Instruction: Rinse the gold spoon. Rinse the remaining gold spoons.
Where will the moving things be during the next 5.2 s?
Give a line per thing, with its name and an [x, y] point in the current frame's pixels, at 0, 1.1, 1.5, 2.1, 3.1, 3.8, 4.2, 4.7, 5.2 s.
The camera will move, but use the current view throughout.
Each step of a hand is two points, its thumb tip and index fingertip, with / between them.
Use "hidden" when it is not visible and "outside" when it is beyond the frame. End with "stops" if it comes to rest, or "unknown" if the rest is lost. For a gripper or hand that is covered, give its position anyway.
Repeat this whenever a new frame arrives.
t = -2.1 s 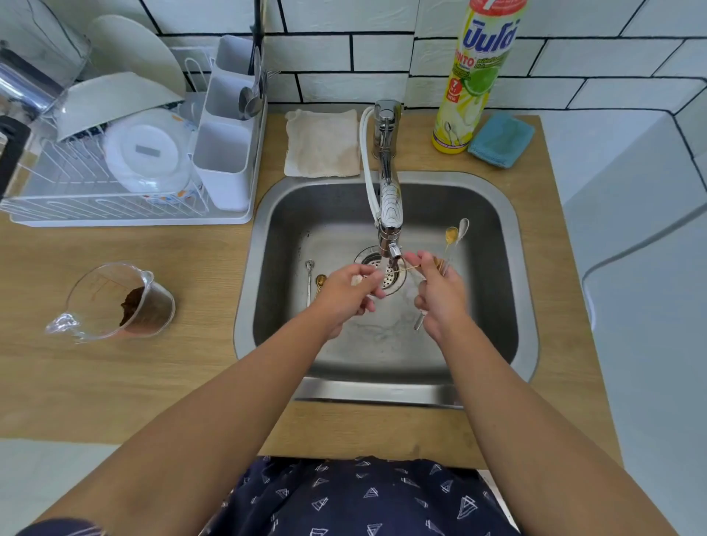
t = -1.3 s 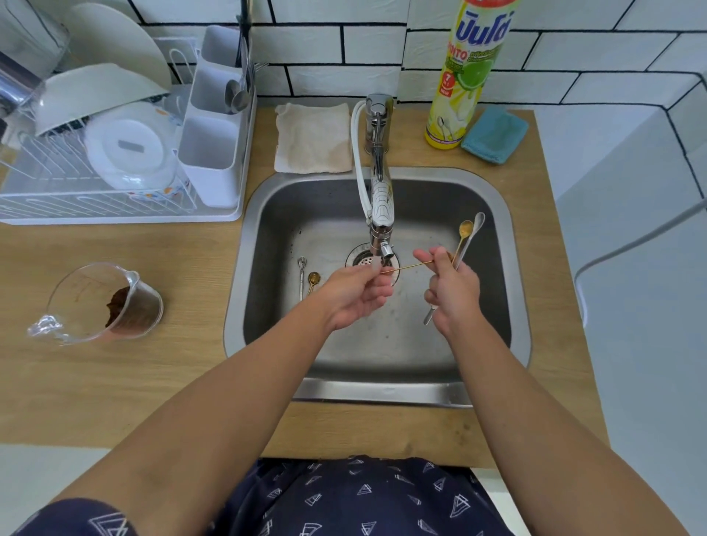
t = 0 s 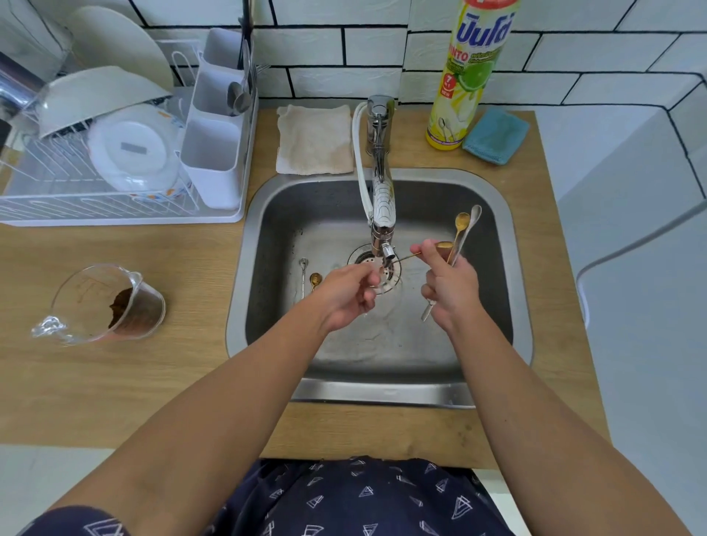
bunch of gold and silver spoons: [455, 252] [423, 260] [418, 265] [415, 267] [402, 268] [401, 262] [434, 256] [423, 271] [402, 269]
gold spoon: [408, 257] [378, 271] [374, 279] [362, 291] [358, 303] [400, 276] hidden hidden hidden
gold spoon: [315, 283] [315, 283] [315, 283] [315, 283] [315, 283] [315, 283] [315, 283] [326, 289] [360, 303]
left hand: [374, 271]/[378, 274] [361, 278]/[364, 291] [356, 291]/[366, 302] [358, 308]/[345, 315] [342, 315]/[343, 323] [378, 293]/[371, 285] [310, 300]/[303, 293] [324, 287]/[321, 294] [372, 291]/[374, 300]
right hand: [425, 243]/[423, 250] [384, 258]/[390, 260] [381, 263]/[385, 264] [376, 266]/[384, 265] [375, 269]/[375, 274] [390, 255]/[373, 272] [419, 249]/[403, 256] [398, 260]/[396, 266] [364, 268]/[373, 269]

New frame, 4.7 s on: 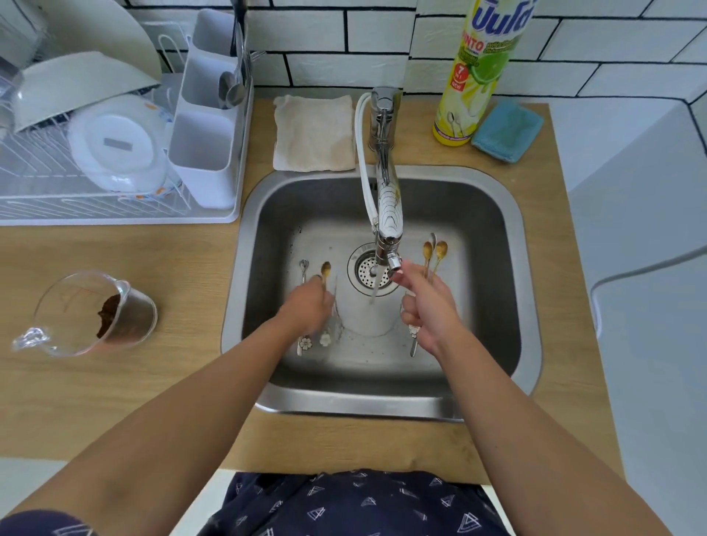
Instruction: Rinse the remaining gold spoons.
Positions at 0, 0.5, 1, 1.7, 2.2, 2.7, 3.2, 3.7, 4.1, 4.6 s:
bunch of gold and silver spoons: [428, 276] [406, 275] [402, 279] [398, 282] [401, 276] [470, 266] [467, 268] [424, 274] [400, 280] [427, 277]
gold spoon: [326, 296] [363, 317] [362, 319] [362, 305] [370, 301] [425, 277] [424, 279] [389, 280] [365, 300] [377, 293]
left hand: [324, 290]/[321, 297] [375, 297]/[376, 307] [368, 299]/[366, 311] [364, 286]/[367, 308] [378, 297]/[374, 310] [395, 272]/[404, 281] [389, 278]/[399, 281] [376, 276]/[381, 291] [357, 295]/[358, 307] [359, 297]/[364, 302]
right hand: [402, 264]/[400, 270] [366, 273]/[376, 274] [381, 270]/[374, 284] [366, 279]/[368, 279] [380, 266]/[372, 267] [457, 253]/[441, 255] [454, 254]/[441, 258] [389, 270]/[393, 267] [364, 280]/[369, 281] [384, 268]/[390, 272]

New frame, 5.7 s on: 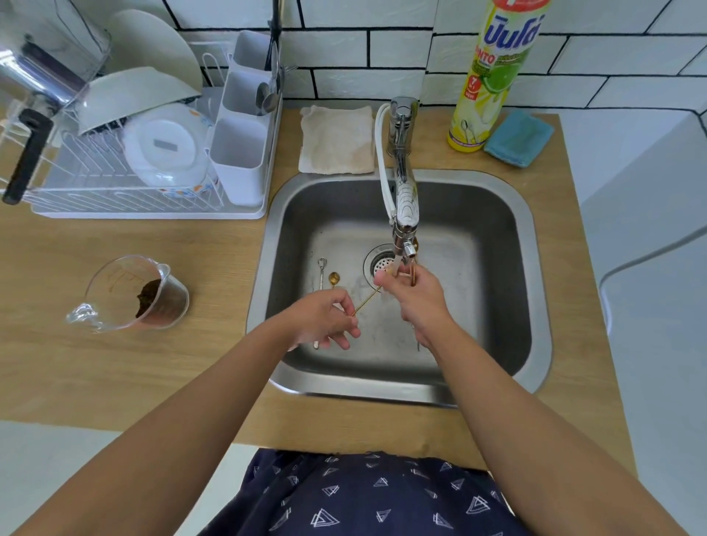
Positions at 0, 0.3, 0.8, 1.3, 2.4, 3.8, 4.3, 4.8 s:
bunch of gold and silver spoons: [412, 279] [428, 268] [458, 271] [456, 275] [421, 278] [471, 267] [438, 274] [431, 273]
gold spoon: [367, 301] [379, 294] [426, 283] hidden hidden hidden hidden hidden
gold spoon: [334, 283] [334, 283] [334, 283] [334, 283] [380, 295] [429, 257] [391, 274] [390, 281]
left hand: [356, 322]/[351, 318] [371, 308]/[366, 312] [410, 256]/[411, 277] [367, 293]/[356, 301] [385, 299]/[385, 300] [402, 263]/[407, 282] [373, 286]/[380, 299] [378, 298]/[387, 304]
right hand: [379, 270]/[385, 273] [407, 259]/[400, 263] [434, 258]/[429, 261] [453, 250]/[437, 273] [383, 278]/[392, 273] [449, 247]/[441, 255] [401, 262]/[410, 266] [390, 267]/[400, 268]

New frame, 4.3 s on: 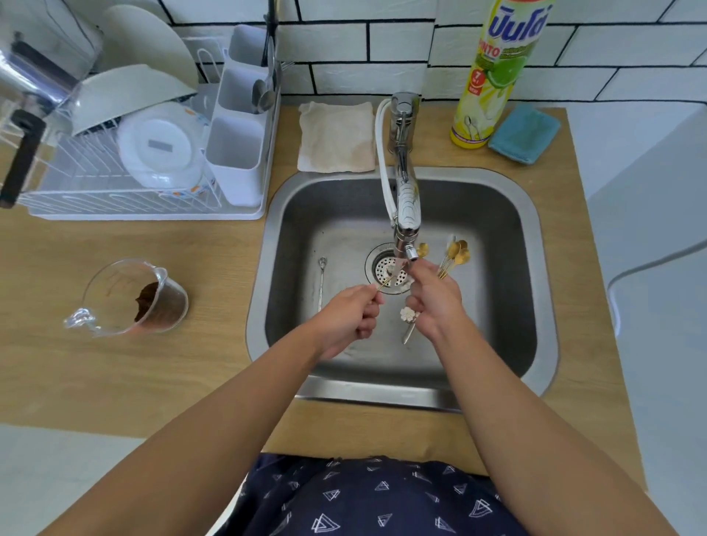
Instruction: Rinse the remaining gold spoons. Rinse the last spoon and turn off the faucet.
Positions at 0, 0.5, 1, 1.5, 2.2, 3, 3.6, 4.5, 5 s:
bunch of gold and silver spoons: [441, 275] [433, 274] [440, 270] [439, 278] [454, 285] [422, 281] [415, 283] [512, 266] [415, 292]
long silver spoon: [320, 290] [320, 290] [320, 290] [320, 290] [343, 304] [374, 315] [369, 311] [448, 253] [364, 294]
left hand: [374, 288]/[382, 301] [380, 300]/[389, 306] [390, 309]/[391, 313] [396, 297]/[374, 307] [343, 305]/[336, 311] [375, 318]/[375, 324] [373, 303]/[376, 317] [408, 258]/[409, 278] [349, 308]/[354, 319]
right hand: [403, 263]/[412, 266] [392, 268]/[402, 269] [413, 259]/[405, 256] [433, 260]/[418, 275] [439, 264]/[430, 270] [395, 269]/[398, 278] [389, 269]/[388, 279] [499, 238]/[483, 239] [379, 281]/[384, 284]

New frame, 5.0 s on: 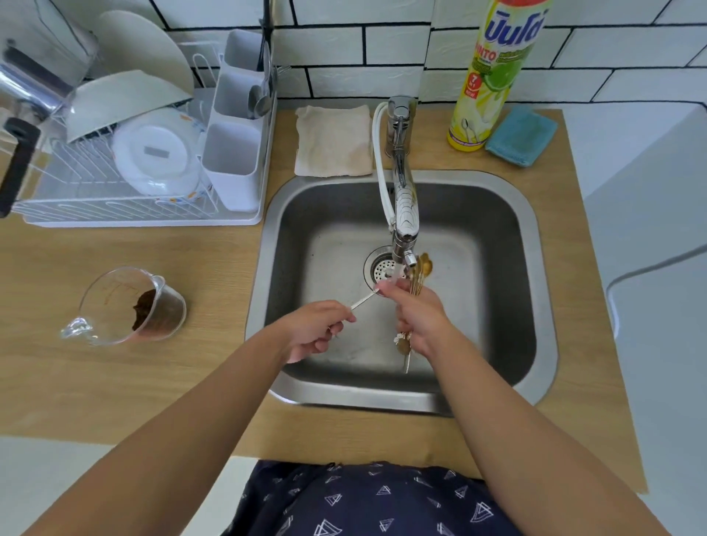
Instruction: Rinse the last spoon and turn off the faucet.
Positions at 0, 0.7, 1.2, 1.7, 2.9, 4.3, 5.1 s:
bunch of gold and silver spoons: [414, 296] [412, 294] [444, 285] [435, 280] [387, 299] [388, 303] [450, 265]
long silver spoon: [363, 301] [363, 303] [415, 301] hidden hidden hidden hidden
left hand: [349, 313]/[353, 323] [335, 328]/[339, 339] [392, 315]/[391, 321] [430, 305]/[419, 293] [387, 313]/[383, 323] [377, 309]/[384, 328] [406, 255]/[419, 269]
right hand: [378, 285]/[384, 288] [394, 269]/[381, 282] [439, 258]/[437, 278] [442, 246]/[426, 269] [397, 267]/[396, 253] [402, 269]/[403, 257] [460, 252]/[454, 249]

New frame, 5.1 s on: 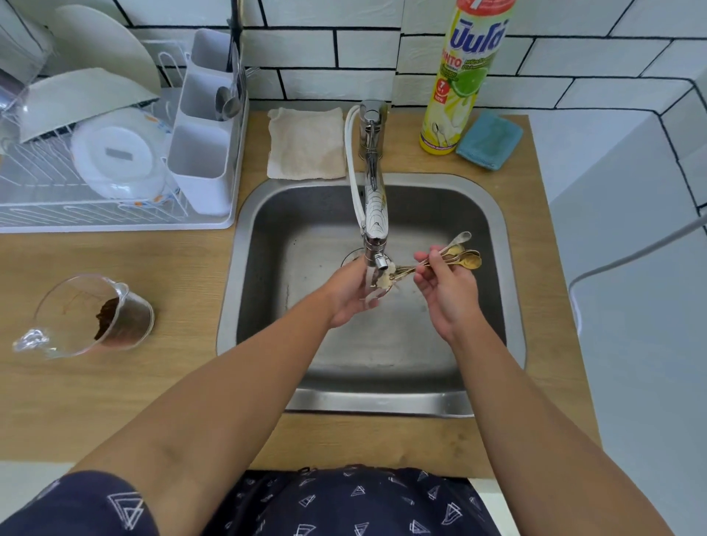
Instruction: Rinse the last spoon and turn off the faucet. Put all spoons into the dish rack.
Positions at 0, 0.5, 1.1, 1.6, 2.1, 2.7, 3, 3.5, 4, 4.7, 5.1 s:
bunch of gold and silver spoons: [422, 266] [394, 281] [410, 289] [373, 289] [303, 260] [314, 260] [312, 276] [299, 281] [304, 285] [325, 296] [406, 320]
left hand: [380, 258]/[392, 271] [356, 295]/[373, 297] [344, 278]/[373, 299] [364, 317]/[358, 330] [303, 288]/[308, 306] [310, 290]/[307, 302] [305, 303]/[300, 311] [301, 306]/[300, 319] [307, 304]/[308, 318] [325, 331]/[326, 350] [398, 358]/[390, 377]
right hand: [432, 254]/[426, 251] [382, 276]/[367, 290] [387, 288]/[375, 302] [366, 286]/[358, 290] [421, 275]/[426, 277] [410, 280]/[424, 285] [424, 300]/[431, 300] [409, 152]/[374, 102] [404, 183]/[389, 132] [391, 312]/[389, 321] [385, 313]/[366, 334]

